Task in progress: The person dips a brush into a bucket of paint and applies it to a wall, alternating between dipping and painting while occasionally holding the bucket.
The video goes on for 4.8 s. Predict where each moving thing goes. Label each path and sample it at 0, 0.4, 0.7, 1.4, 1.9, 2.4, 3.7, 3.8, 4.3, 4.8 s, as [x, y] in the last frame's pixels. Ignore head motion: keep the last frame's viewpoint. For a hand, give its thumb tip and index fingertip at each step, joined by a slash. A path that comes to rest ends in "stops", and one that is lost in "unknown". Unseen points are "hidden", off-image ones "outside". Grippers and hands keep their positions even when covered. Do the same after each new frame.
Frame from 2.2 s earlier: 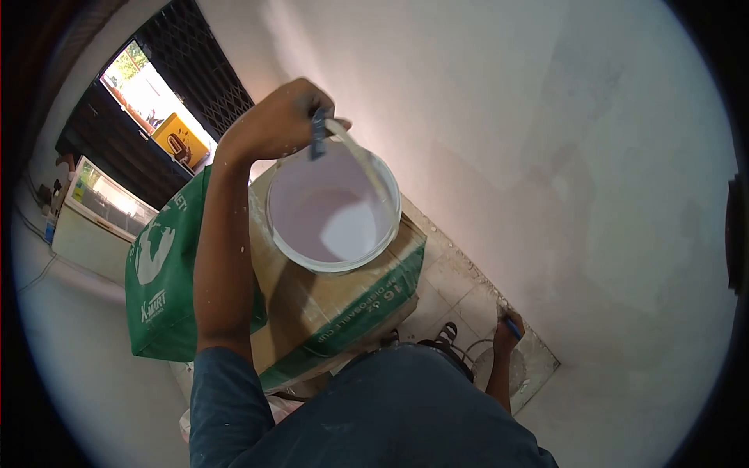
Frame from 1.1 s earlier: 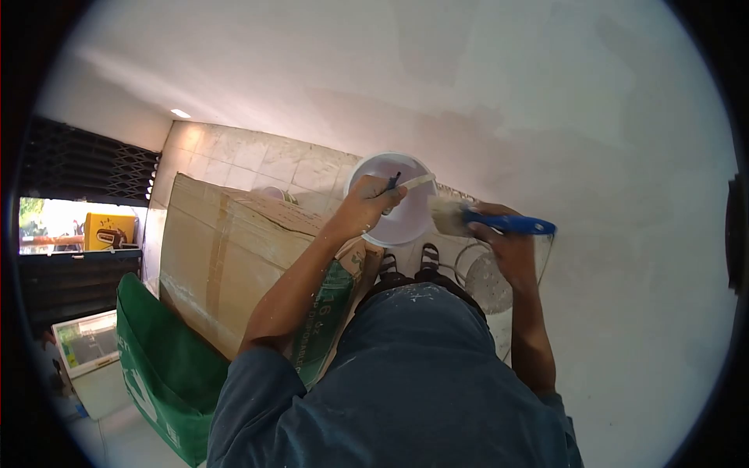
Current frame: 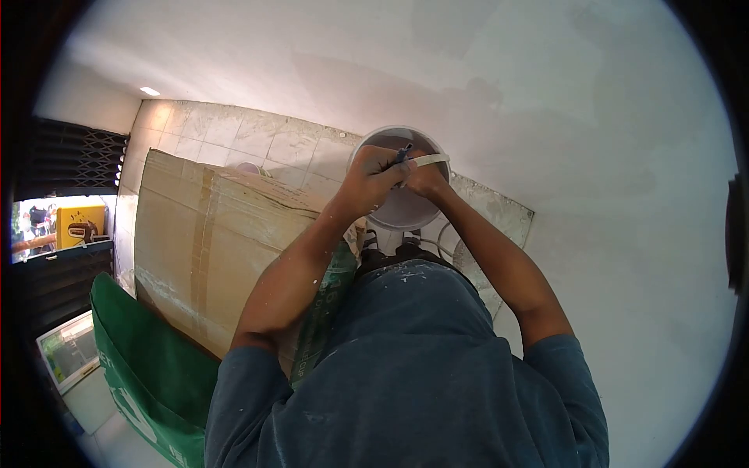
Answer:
white paint bucket: [400, 179] [403, 170] [397, 163] [410, 169] [412, 173] [412, 181] [408, 189] [410, 187] [408, 186] [403, 180]
blue-handled paintbrush: [433, 185] [408, 181] [470, 177] [477, 189] [581, 93] [603, 23] outside hidden outside outside
left hand: [409, 165]/[399, 184] [404, 151]/[396, 174] [401, 145]/[391, 170] [402, 147]/[393, 173] [403, 150]/[392, 174] [407, 159]/[397, 174] [409, 171]/[393, 184] stops
right hand: [396, 169]/[396, 168] [408, 183]/[404, 179] [481, 176]/[479, 170] [480, 188]/[477, 181] [588, 99]/[583, 82] [606, 21]/[597, 8] outside unknown

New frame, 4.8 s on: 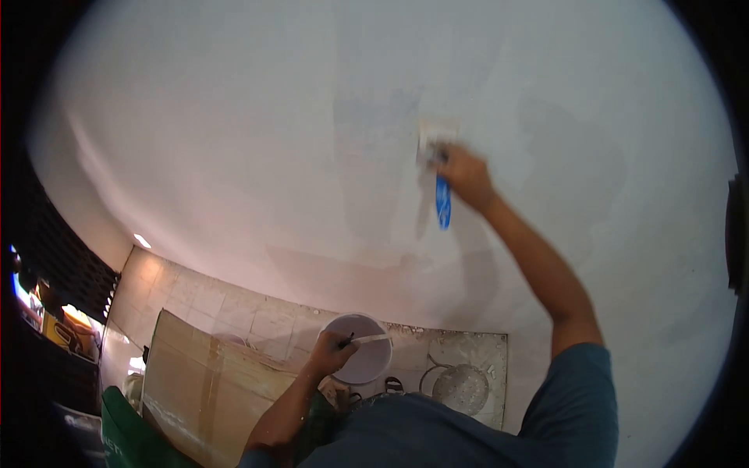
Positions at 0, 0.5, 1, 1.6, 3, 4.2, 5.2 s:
blue-handled paintbrush: [441, 168] [487, 54] [407, 248] [454, 172] [398, 257] [392, 247] [388, 263]
right hand: [439, 168]/[432, 163] [476, 60]/[458, 47] [407, 246]/[401, 243] [452, 170]/[447, 164] [397, 254]/[393, 252] [393, 246]/[389, 242] [387, 265]/[383, 263]

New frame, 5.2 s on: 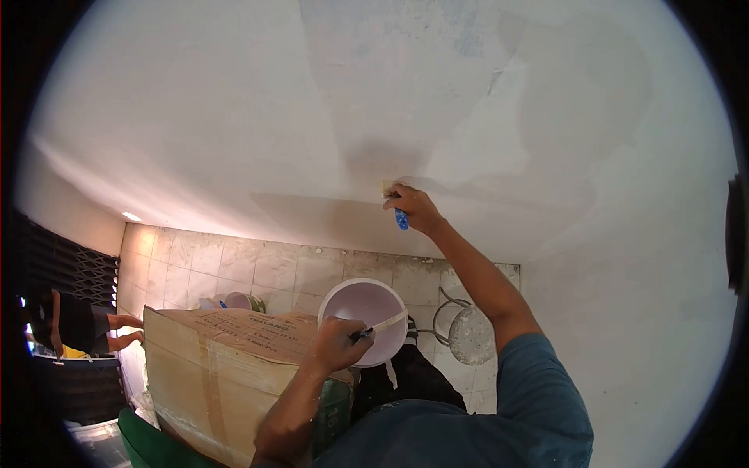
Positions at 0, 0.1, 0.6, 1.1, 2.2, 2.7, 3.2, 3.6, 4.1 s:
white paint bucket: [363, 322] [363, 323] [367, 324] [368, 326] [363, 334] [368, 343] stops
blue-handled paintbrush: [397, 206] [405, 196] [441, 177] [494, 142] [518, 42] [452, 176] hidden outside outside
right hand: [395, 209]/[391, 206] [402, 197]/[396, 194] [436, 178]/[434, 175] [481, 145]/[481, 140] [500, 26]/[494, 21] [449, 179]/[449, 179] unknown

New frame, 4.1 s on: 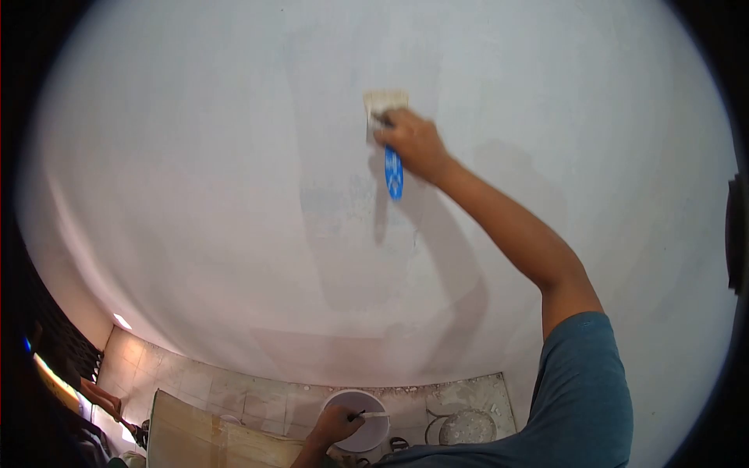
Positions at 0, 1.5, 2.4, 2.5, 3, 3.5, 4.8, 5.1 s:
white paint bucket: [355, 421] [361, 423] [355, 421] [357, 422] [360, 425] [358, 423] [384, 434] [387, 440]
blue-handled paintbrush: [391, 140] [419, 237] [392, 278] [391, 305] [379, 286] [392, 40] [398, 434] [396, 440]
left hand: [363, 421]/[357, 420] [367, 423]/[360, 423] [364, 422]/[358, 421] [365, 423]/[359, 422] [367, 424]/[360, 422] [366, 423]/[361, 420] [401, 435]/[401, 419] [401, 434]/[399, 423]
right hand: [392, 140]/[385, 138] [421, 227]/[420, 229] [387, 280]/[386, 278] [387, 305]/[387, 304] [381, 283]/[379, 285] [385, 40]/[384, 39] [400, 432]/[399, 420] [403, 441]/[403, 427]

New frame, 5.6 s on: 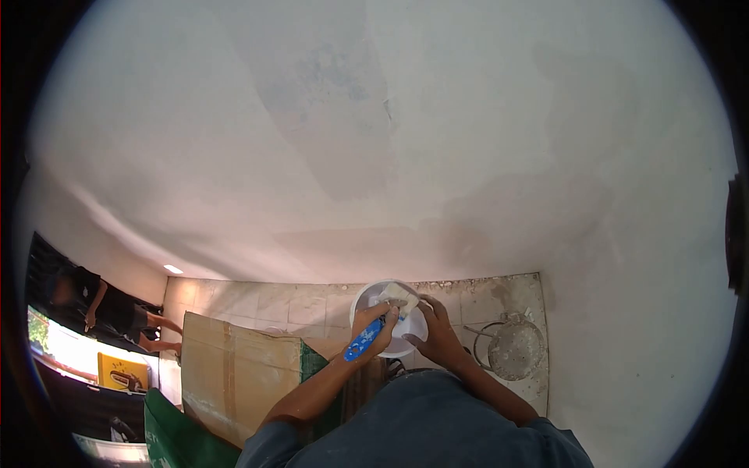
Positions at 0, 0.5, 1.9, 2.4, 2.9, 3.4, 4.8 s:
white paint bucket: [390, 319] [460, 324] [544, 289] [541, 299] [540, 299] [539, 292] [520, 317]
blue-handled paintbrush: [380, 324] [431, 296] [517, 282] [524, 273] [521, 281] [462, 308] [395, 8]
left hand: [396, 309]/[400, 303] [446, 274]/[448, 259] [521, 293]/[516, 288] [529, 277]/[528, 265] [523, 285]/[519, 273] [448, 310]/[451, 308] [394, 13]/[407, 5]
right hand: [409, 336]/[421, 304] [446, 333]/[449, 335] [555, 255]/[546, 273] [551, 264]/[542, 278] [553, 261]/[542, 277] [547, 268]/[535, 278] [533, 295]/[526, 300]

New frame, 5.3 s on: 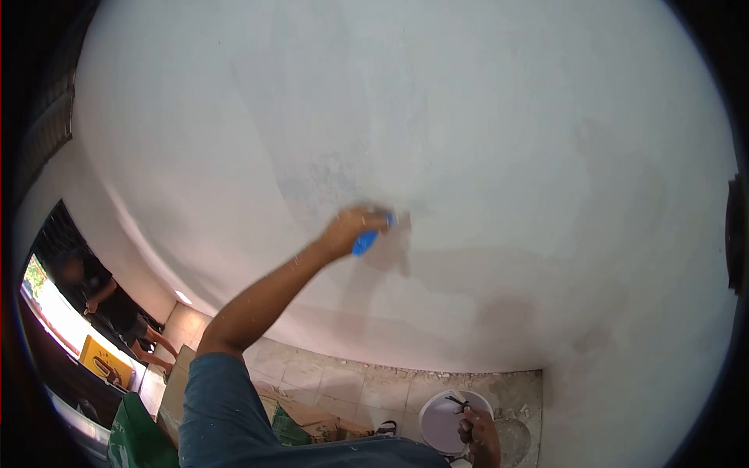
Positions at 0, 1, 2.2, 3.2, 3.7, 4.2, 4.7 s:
white paint bucket: [455, 424] [491, 416] [441, 408] stops
blue-handled paintbrush: [377, 230] [370, 118] [361, 196] [367, 244] [389, 306] [376, 277] [369, 270]
left hand: [371, 221]/[379, 219] [364, 124]/[380, 119] [363, 209]/[373, 197] [371, 247]/[374, 243] [388, 306]/[394, 303] [380, 278]/[383, 274] [376, 277]/[377, 275]
right hand: [468, 411]/[461, 415] [498, 401]/[491, 406] [458, 399]/[452, 404] [462, 402]/[456, 407] stops

